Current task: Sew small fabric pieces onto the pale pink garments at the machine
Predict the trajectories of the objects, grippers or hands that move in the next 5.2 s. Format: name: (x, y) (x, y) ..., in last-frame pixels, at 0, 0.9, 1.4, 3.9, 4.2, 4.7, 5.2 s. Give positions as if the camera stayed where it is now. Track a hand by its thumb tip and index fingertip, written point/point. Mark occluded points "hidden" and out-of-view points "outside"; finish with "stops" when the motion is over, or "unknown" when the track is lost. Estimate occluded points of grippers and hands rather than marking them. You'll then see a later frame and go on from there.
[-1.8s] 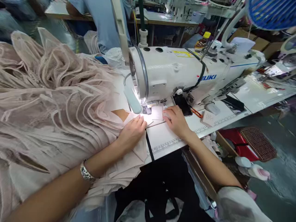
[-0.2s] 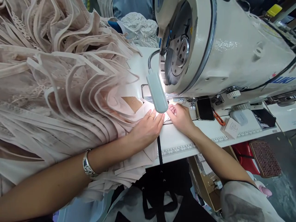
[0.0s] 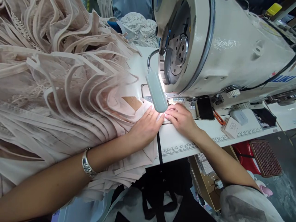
pale pink garment: (143, 110) (152, 115) (153, 114) (153, 118) (145, 100) stops
left hand: (157, 120)/(162, 115) (149, 100)/(151, 101) (149, 99)/(152, 102) unknown
right hand: (166, 114)/(162, 116) (173, 111)/(159, 107) (174, 112)/(159, 108) (168, 113)/(160, 112) (172, 111)/(163, 112) (174, 113)/(163, 116) (174, 114)/(162, 116)

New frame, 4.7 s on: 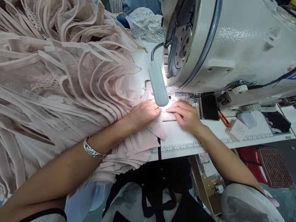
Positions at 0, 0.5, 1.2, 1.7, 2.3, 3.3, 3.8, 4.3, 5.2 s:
pale pink garment: (147, 97) (147, 97) (147, 96) (147, 95) (148, 94) (145, 94) (144, 89) (146, 88) (140, 85)
small pink fabric piece: (166, 113) (167, 114) (170, 114) (173, 111) (167, 112) (165, 106) (164, 108) (171, 104) (167, 108)
left hand: (155, 110)/(157, 116) (156, 109)/(158, 116) (162, 108)/(160, 114) (161, 111)/(161, 116) (158, 111)/(160, 113) (156, 109)/(159, 108) (159, 107)/(161, 103) (160, 106)/(163, 103) (160, 103)/(161, 100)
right hand: (176, 110)/(165, 112) (176, 111)/(164, 112) (168, 110)/(166, 112) (170, 109)/(169, 112) (174, 113)/(163, 116) (175, 111)/(162, 109) (174, 110)/(161, 105) (172, 107)/(164, 102) (175, 109)/(164, 104)

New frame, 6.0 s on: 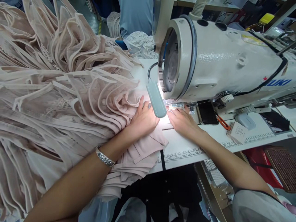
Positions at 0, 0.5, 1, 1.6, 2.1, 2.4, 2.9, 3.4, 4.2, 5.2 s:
pale pink garment: (140, 97) (141, 96) (138, 94) (127, 94) hidden hidden hidden hidden hidden hidden
pale pink garment: hidden hidden hidden (145, 135) (145, 135) (150, 127) (147, 121) (149, 120) (153, 125) (155, 127)
left hand: (156, 115)/(158, 111) (157, 114)/(159, 111) (150, 108)/(152, 107) (145, 84)/(148, 104) (164, 89)/(149, 96) (154, 147)/(153, 150) (152, 138)/(156, 139) (153, 125)/(154, 133) (157, 129)/(152, 135) (158, 128)/(155, 130)
right hand: (171, 116)/(163, 111) (172, 116)/(164, 112) (174, 114)/(167, 115) (176, 113)/(169, 108) (176, 112)/(168, 109) (159, 146)/(160, 137) (164, 131)/(162, 131) (199, 118)/(208, 112) (208, 105)/(203, 101) (211, 115)/(202, 118)

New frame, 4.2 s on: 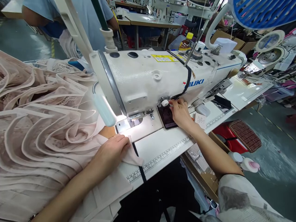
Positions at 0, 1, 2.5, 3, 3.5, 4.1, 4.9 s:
pale pink garment: (119, 142) (122, 144) (116, 156) (104, 139) (111, 132) (121, 140) (108, 135)
small pink fabric piece: hidden hidden hidden hidden hidden (159, 138) (137, 130)
left hand: (128, 143)/(125, 151) (129, 142)/(128, 144) (122, 135)/(123, 137) (120, 146)/(125, 139) (121, 138)/(131, 132) (133, 147)/(141, 138) (126, 137)/(132, 128)
right hand: (171, 106)/(167, 103) (174, 114)/(169, 118) (129, 156)/(131, 153) (178, 122)/(181, 122) unknown

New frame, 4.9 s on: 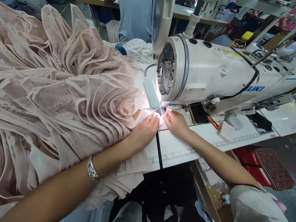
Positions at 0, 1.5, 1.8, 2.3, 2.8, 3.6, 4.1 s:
pale pink garment: (143, 117) (146, 122) (146, 121) (145, 120) (145, 118) (143, 108) (143, 107)
left hand: (152, 123)/(158, 118) (160, 126)/(164, 119) (160, 123)/(163, 119) (158, 122)/(163, 117) (158, 122)/(162, 116) (155, 118)/(155, 121) (156, 120)/(157, 124)
right hand: (164, 117)/(165, 119) (173, 118)/(160, 114) (171, 118)/(159, 113) (170, 116)/(160, 115) (169, 116)/(159, 115) (170, 119)/(160, 118) (169, 120)/(160, 123)

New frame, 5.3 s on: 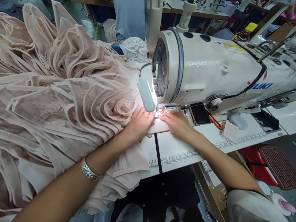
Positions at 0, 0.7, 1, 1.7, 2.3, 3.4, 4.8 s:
pale pink garment: (139, 107) (139, 105) (134, 103) (134, 102) (135, 100) (132, 93) hidden
pale pink garment: hidden hidden hidden hidden hidden (142, 138) (150, 121)
left hand: (152, 119)/(153, 119) (152, 120)/(152, 121) (153, 115)/(152, 115) (153, 114)/(153, 110) (153, 114)/(152, 109) (139, 105)/(141, 106) (146, 129)/(158, 133)
right hand: (170, 121)/(158, 118) (168, 119)/(159, 114) (169, 119)/(162, 118) (172, 120)/(159, 114) (169, 119)/(159, 113) (173, 115)/(164, 113) (233, 130)/(230, 130)

